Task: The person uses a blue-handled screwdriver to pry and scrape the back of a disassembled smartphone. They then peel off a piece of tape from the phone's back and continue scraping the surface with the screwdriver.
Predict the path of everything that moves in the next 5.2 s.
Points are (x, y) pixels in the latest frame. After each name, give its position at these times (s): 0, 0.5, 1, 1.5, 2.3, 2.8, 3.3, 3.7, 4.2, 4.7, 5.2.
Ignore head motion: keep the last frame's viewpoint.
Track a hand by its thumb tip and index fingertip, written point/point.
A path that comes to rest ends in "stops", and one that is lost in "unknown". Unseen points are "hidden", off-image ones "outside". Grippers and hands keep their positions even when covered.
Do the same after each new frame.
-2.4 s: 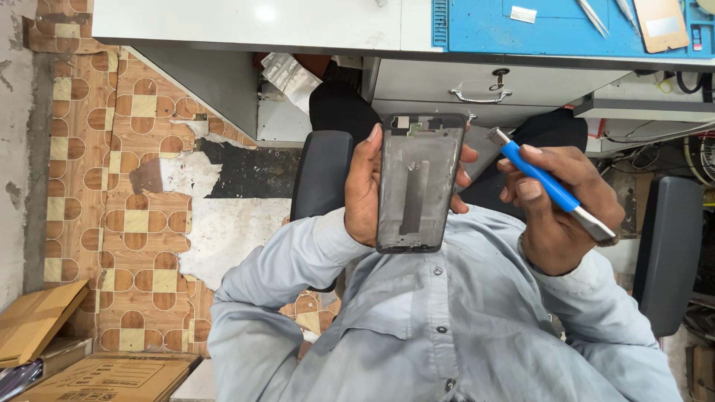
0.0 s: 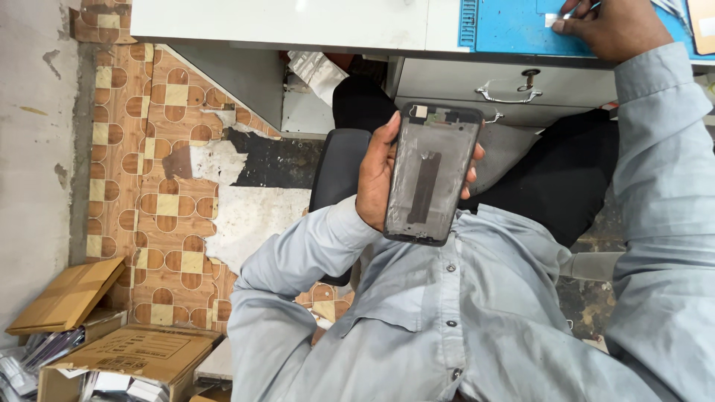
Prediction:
disassembled smartphone frame: (431, 173) (434, 170) (434, 163) (427, 167) (429, 156) (427, 157) (421, 166) (419, 158) (417, 165) (420, 167) (421, 158)
small silver razor blade: (553, 20) (553, 20) (553, 20) (553, 20) (553, 20) (550, 17) (536, 33) (521, 51) (420, 115) (410, 124) (403, 187)
left hand: (391, 112)/(469, 126) (400, 107)/(476, 119) (403, 98)/(477, 111) (393, 103)/(467, 119) (396, 95)/(467, 104) (395, 95)/(466, 106) (388, 105)/(464, 115) (377, 106)/(448, 106) (374, 114)/(436, 118) (382, 113)/(431, 128) (377, 108)/(445, 121)

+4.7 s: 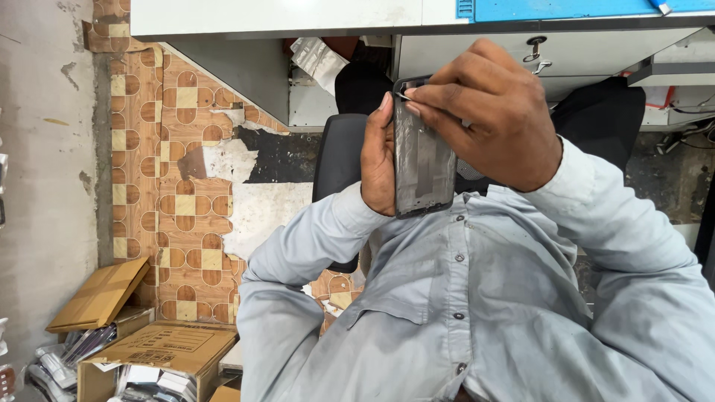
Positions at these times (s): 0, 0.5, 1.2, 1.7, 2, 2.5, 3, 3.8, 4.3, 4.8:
disassembled smartphone frame: (425, 148) (424, 139) (423, 137) (443, 151) (427, 142) (426, 142) (429, 142) (426, 139) (442, 153) (444, 161)
small silver razor blade: (402, 96) (402, 167) (399, 214) (458, 146) (499, 99) (497, 94) (505, 91) (505, 92) (472, 102) (442, 95)
left hand: (381, 94)/(433, 106) (375, 89)/(448, 97) (376, 85)/(449, 85) (422, 92)/(469, 128) (385, 85)/(463, 88) (380, 85)/(462, 87) (386, 85)/(464, 90) (383, 86)/(457, 87) (400, 96)/(469, 115) (409, 106)/(475, 118)
right hand: (413, 108)/(418, 97) (415, 174)/(404, 160) (423, 224)/(405, 210) (442, 211)/(419, 202) (506, 97)/(509, 95) (508, 87)/(515, 88) (514, 89)/(521, 98) (520, 83)/(524, 91) (490, 108)/(496, 100) (450, 102)/(456, 98)

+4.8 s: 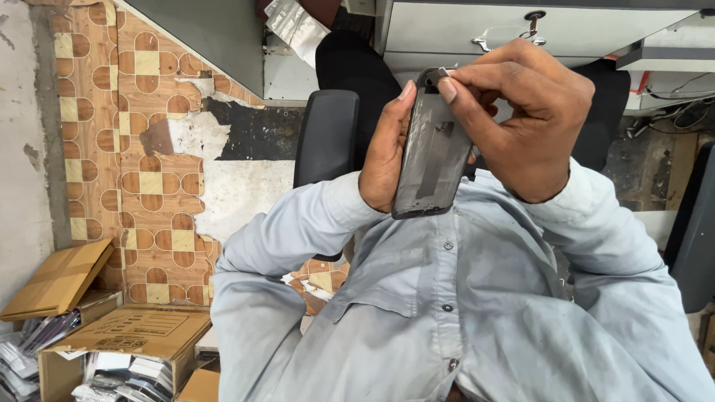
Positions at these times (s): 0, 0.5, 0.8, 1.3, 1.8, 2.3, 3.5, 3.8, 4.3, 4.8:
disassembled smartphone frame: (436, 145) (435, 145) (432, 147) (435, 137) (435, 136) (431, 132) (441, 143) (432, 153) (382, 128) (486, 220)
small silver razor blade: (445, 73) (434, 77) (428, 95) (409, 142) (409, 146) (401, 191) (444, 182) (615, 77) (580, 80) (542, 84)
left hand: (401, 83)/(471, 99) (400, 82)/(466, 99) (400, 87)/(456, 110) (395, 77)/(474, 88) (395, 74)/(471, 84) (389, 72)/(460, 75) (414, 75)/(488, 99) (378, 81)/(465, 93) (306, 148)/(377, 72) (485, 294)/(409, 255)
right hand: (449, 80)/(456, 76) (437, 86)/(447, 76) (430, 103)/(439, 91) (419, 147)/(418, 134) (419, 153)/(419, 142) (412, 202)/(404, 187) (463, 182)/(459, 168) (597, 85)/(583, 90) (550, 79)/(526, 91) (555, 79)/(531, 100)

